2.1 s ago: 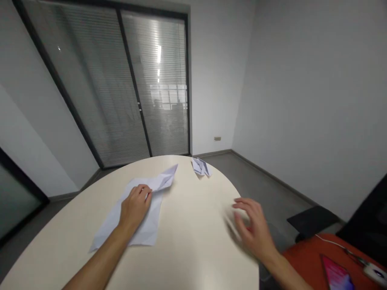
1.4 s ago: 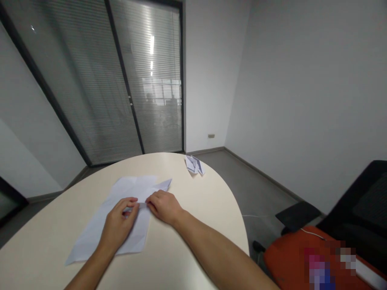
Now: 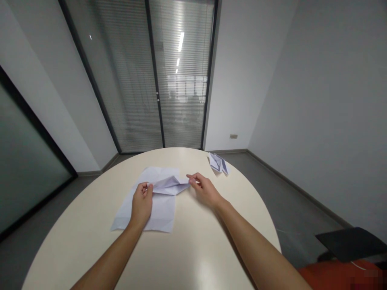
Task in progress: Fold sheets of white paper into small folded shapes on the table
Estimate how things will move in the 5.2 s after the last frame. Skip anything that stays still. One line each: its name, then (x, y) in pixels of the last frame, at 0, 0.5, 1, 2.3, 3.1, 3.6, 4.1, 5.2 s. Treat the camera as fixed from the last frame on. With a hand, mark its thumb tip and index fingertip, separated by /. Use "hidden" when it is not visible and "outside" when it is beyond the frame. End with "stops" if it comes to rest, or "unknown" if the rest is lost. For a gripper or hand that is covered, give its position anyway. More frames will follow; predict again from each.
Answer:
white paper boat sheet: (171, 186) (172, 185) (172, 185) (168, 188) (178, 197) (175, 207) (172, 193) (176, 181)
left hand: (154, 183)/(152, 186) (155, 184)/(154, 187) (155, 185)/(154, 187) (151, 184)/(151, 183) (161, 190)/(158, 186) unknown
right hand: (190, 181)/(189, 182) (194, 181)/(188, 181) (194, 181)/(191, 180) (188, 185)/(189, 180) (194, 174)/(197, 171) (189, 185)/(190, 170) (184, 185)/(181, 181) (186, 189)/(181, 179)

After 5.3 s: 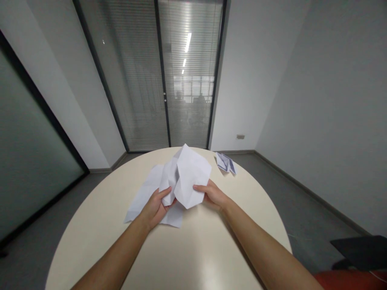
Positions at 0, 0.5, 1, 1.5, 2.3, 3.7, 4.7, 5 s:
white paper boat sheet: (185, 176) (176, 174) (178, 198) (161, 178) (160, 189) (165, 181) (163, 192) (163, 208)
left hand: (173, 188)/(173, 179) (153, 177)/(153, 175) (156, 183)/(159, 185) (144, 177)/(145, 174) (129, 175)/(130, 169) (162, 191)/(156, 190) (152, 196)/(147, 187) (153, 193)/(147, 183)
right hand: (194, 187)/(190, 176) (202, 172)/(202, 170) (202, 177)/(200, 176) (207, 170)/(211, 159) (177, 207)/(178, 185) (165, 217)/(168, 205) (184, 196)/(181, 188) (219, 174)/(222, 167)

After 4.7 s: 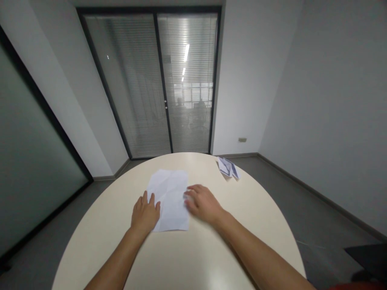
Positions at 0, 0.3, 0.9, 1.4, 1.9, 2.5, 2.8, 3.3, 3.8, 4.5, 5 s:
white paper boat sheet: (169, 199) (170, 215) stops
white paper boat sheet: (224, 168) (224, 168) (178, 191) (178, 190) (175, 191) (177, 190) (176, 191) (176, 195) (182, 191) (187, 184) (188, 195)
left hand: (158, 202)/(153, 194) (159, 199)/(153, 190) (168, 191)/(156, 179) (163, 190)/(165, 190) (160, 190)/(160, 187) (160, 190)/(161, 188) (157, 188)/(161, 185) (157, 187)/(161, 183) (169, 195)/(166, 181) (166, 193)/(164, 189) (174, 198)/(172, 190)
right hand: (188, 202)/(186, 194) (221, 180)/(225, 172) (198, 185)/(194, 184) (197, 184)/(195, 185) (196, 184)/(195, 189) (202, 186)/(204, 193) (198, 185)/(202, 192) (194, 197)/(188, 192) (199, 183)/(199, 185) (214, 171)/(212, 175) (212, 172)/(213, 173)

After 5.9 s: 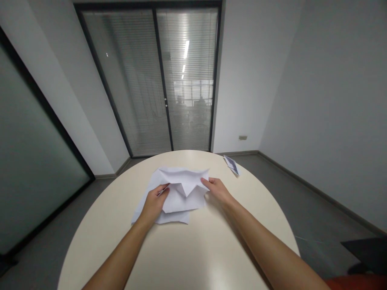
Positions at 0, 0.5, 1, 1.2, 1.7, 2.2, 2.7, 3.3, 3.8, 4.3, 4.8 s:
white paper boat sheet: (184, 188) (188, 187) (175, 196) (171, 195) (171, 209) stops
white paper boat sheet: (231, 165) (231, 165) (231, 165) (231, 165) (226, 166) (175, 186) (179, 188) (178, 186) (179, 187) (176, 189) (175, 193)
left hand: (171, 191)/(172, 186) (171, 191)/(171, 189) (154, 191)/(153, 195) (146, 194)/(146, 193) (149, 189)/(144, 185) (167, 187)/(161, 178) (162, 187)/(165, 185) (159, 186)/(164, 186) (167, 190)/(168, 183) (163, 186)/(166, 184) (166, 184)/(147, 179)
right hand: (200, 180)/(200, 187) (210, 170)/(206, 168) (221, 174)/(219, 168) (232, 178)/(234, 170) (235, 170)/(232, 170) (196, 187)/(193, 182) (197, 185)/(194, 185) (198, 182)/(197, 184) (191, 193)/(190, 188) (187, 198)/(182, 197) (185, 203)/(178, 202)

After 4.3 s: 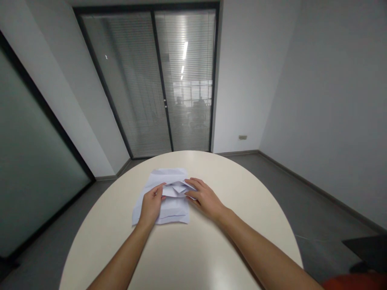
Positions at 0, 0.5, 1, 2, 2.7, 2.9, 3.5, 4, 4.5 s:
white paper boat sheet: (177, 189) (176, 194) (175, 194) (181, 184) (178, 197) (180, 199) (180, 198) (177, 190) (155, 187)
left hand: (164, 186)/(167, 184) (166, 185)/(148, 180) (160, 191)/(156, 180) (164, 193)/(164, 186) (163, 186)/(163, 183) (165, 186)/(166, 185) (164, 185)/(164, 185) (151, 184)/(152, 184) (137, 190)/(130, 178)
right hand: (188, 198)/(183, 197) (185, 203)/(179, 202) (190, 202)/(185, 184) (206, 174)/(209, 175) (192, 192)/(190, 191) (189, 197)/(186, 186) (195, 187)/(192, 182) (206, 172)/(204, 165) (177, 198)/(174, 186)

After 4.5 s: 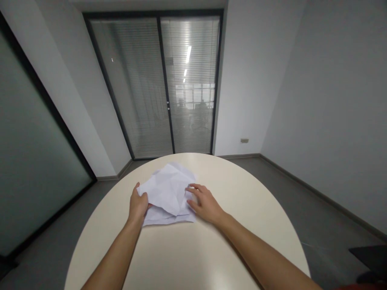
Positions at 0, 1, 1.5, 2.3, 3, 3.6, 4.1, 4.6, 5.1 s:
white paper boat sheet: (167, 190) (175, 193) (176, 185) (185, 180) (187, 187) (160, 185) (138, 184) (134, 190) (134, 190)
stack of creased white paper sheets: (164, 218) (173, 199) (179, 187) (188, 182) (189, 187) (158, 185) (137, 184) (134, 190) (134, 190)
left hand: (149, 192)/(141, 180) (173, 209)/(175, 192) (180, 204)/(186, 201) (171, 192)/(168, 185) (167, 188)/(164, 189) unknown
right hand: (190, 201)/(185, 189) (191, 201)/(189, 187) (201, 189)/(195, 192) (214, 178)/(215, 168) (215, 177)/(214, 174) (213, 181)/(212, 177) (203, 195)/(204, 185) (196, 195)/(200, 183) (199, 198)/(199, 186)

